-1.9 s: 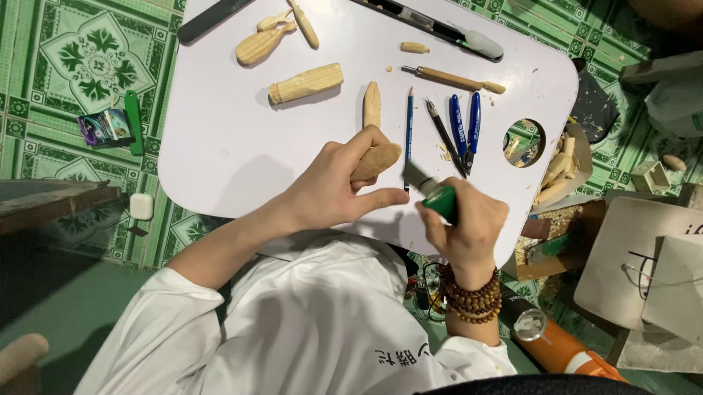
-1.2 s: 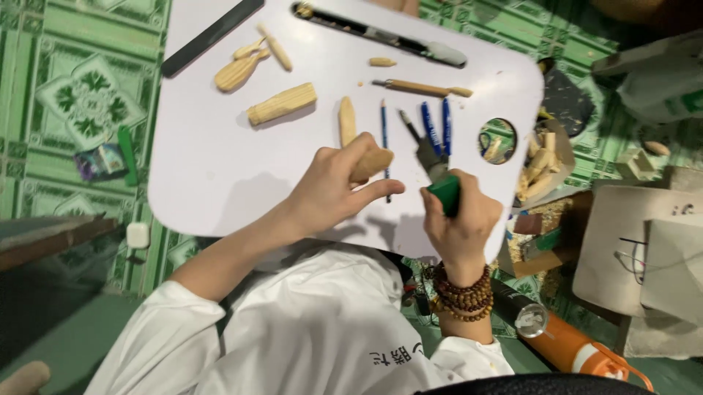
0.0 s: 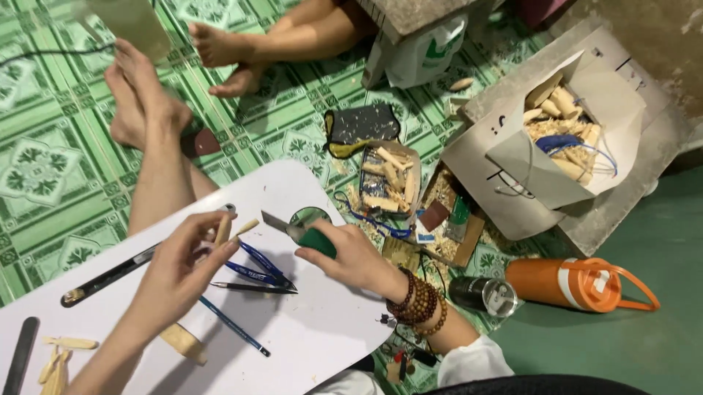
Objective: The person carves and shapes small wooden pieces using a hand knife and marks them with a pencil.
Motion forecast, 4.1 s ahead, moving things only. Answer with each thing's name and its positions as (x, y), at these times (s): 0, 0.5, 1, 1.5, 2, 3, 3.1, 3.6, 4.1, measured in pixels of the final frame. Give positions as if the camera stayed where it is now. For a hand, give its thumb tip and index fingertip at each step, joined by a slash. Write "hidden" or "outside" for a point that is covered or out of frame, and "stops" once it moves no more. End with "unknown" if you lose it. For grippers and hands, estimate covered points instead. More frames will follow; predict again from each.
green utility knife: (311, 237) (327, 207) (322, 218) (319, 213) (316, 220) (336, 203) (337, 204) (293, 246) (250, 313)
tapered wooden piece with narrow neck: (223, 230) (268, 196) (276, 179) (276, 196) (275, 186) (279, 177) (278, 186) (260, 214) (151, 318)
left hand: (236, 246)/(237, 217) (272, 197)/(274, 178) (273, 178)/(287, 166) (272, 192)/(294, 183) (284, 192)/(293, 169) (282, 179)/(291, 162) (285, 188)/(289, 171) (258, 233)/(265, 199) (180, 340)/(167, 286)
right hand: (300, 253)/(302, 239) (315, 214)/(314, 205) (311, 227)/(318, 206) (312, 219)/(318, 199) (309, 230)/(313, 206) (327, 208)/(338, 194) (327, 210)/(334, 199) (284, 253)/(293, 225) (235, 329)/(242, 286)

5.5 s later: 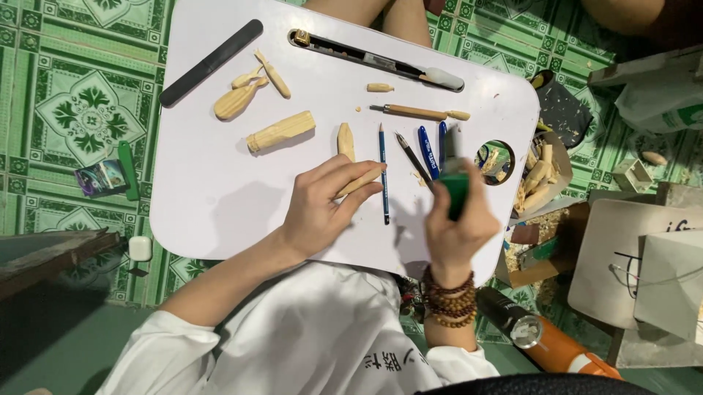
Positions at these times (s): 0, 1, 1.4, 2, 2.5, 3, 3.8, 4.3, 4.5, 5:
green utility knife: (455, 181) (435, 201) (444, 155) (437, 117) (402, 134) (389, 141) (460, 130) (418, 132) (391, 157) (394, 138)
tapered wooden piece with narrow neck: (360, 181) (389, 182) (361, 158) (330, 128) (344, 101) (345, 123) (335, 118) (342, 106) (345, 114) (333, 123)
blue pencil: (383, 173) (383, 173) (383, 173) (383, 173) (383, 173) (383, 173) (383, 173) (383, 173) (383, 173) (373, 141)
left hand: (380, 184)/(383, 165) (424, 187)/(436, 158) (392, 161)/(390, 141) (350, 123)/(351, 131) (351, 110)/(365, 94) (363, 125)/(372, 100) (354, 119)/(363, 122) (349, 110)/(358, 91) (350, 125)/(363, 96) (332, 126)/(339, 108)
right hand: (435, 184)/(461, 161) (423, 210)/(438, 182) (428, 160)/(448, 140) (423, 120)/(447, 106) (389, 145)/(407, 117) (379, 148)/(392, 123) (435, 134)/(432, 120) (399, 139)/(403, 133) (392, 143)/(396, 126) (375, 156)/(387, 158)

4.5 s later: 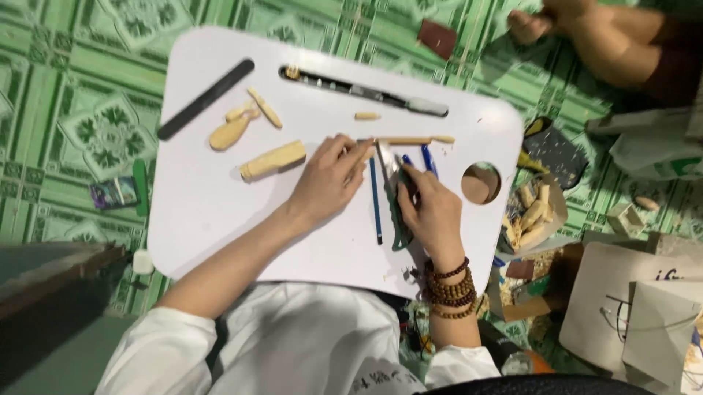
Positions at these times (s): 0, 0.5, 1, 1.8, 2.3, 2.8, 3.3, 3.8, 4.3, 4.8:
green utility knife: (397, 197) (401, 180) (409, 183) stops
tapered wooden piece with narrow neck: (356, 151) (344, 158) (338, 149) stops
slim pointed wooden piece: (350, 191) (350, 178) (338, 168) (357, 182) (360, 190) stops
blue pencil: (375, 199) (380, 180) (403, 203) (433, 218) (430, 228) (432, 231) (410, 235) stops
left hand: (361, 165)/(375, 141) (344, 165)/(352, 150) (341, 191)/(342, 195) (344, 187)/(354, 173) (350, 196)/(356, 179) (352, 193)/(358, 178) (347, 199)/(358, 178) stops
right hand: (399, 185)/(403, 169) (382, 194)/(393, 197) (405, 199)/(397, 187) (383, 194)/(380, 193) (375, 192)/(379, 202) (376, 193)/(380, 205) (359, 199)/(367, 204) (360, 196)/(367, 204) stops

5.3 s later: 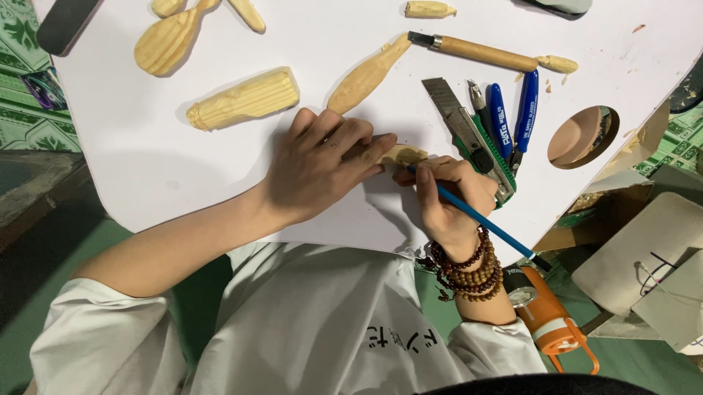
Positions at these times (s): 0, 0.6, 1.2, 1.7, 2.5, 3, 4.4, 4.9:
slim pointed wooden piece: (398, 155) (390, 139) (392, 149) (393, 127) (396, 114) stops
blue pencil: (480, 218) (475, 211) (476, 215) (474, 210) (454, 194) (457, 192) (459, 185) (456, 184)
left hand: (375, 156)/(394, 137) (380, 148)/(382, 127) (389, 159)/(394, 128) (385, 134)/(385, 107) (374, 116)/(383, 97) (378, 122)/(389, 98) stops
right hand: (417, 162)/(421, 179) (433, 166)/(422, 159) (428, 172)/(427, 167) (421, 162)/(422, 154) (403, 142)/(408, 138) (405, 140)/(410, 137) (413, 131)/(413, 132) (412, 131)/(412, 130)

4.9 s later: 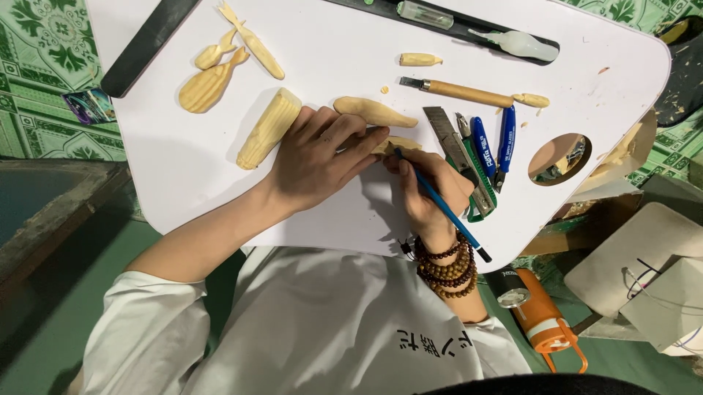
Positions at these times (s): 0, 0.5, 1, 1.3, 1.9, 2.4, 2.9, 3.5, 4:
blue pencil: (442, 204) (469, 209) (465, 213) (462, 213) (457, 213) (439, 210) (435, 208) (473, 209) (469, 210)
right hand: (406, 158)/(405, 158) (425, 163)/(422, 161) (416, 162)/(425, 165) (416, 160)/(423, 164) (419, 160)/(422, 158) (407, 175)/(408, 169) (407, 175)/(409, 166) (423, 159)/(428, 158) (426, 158)/(429, 162)

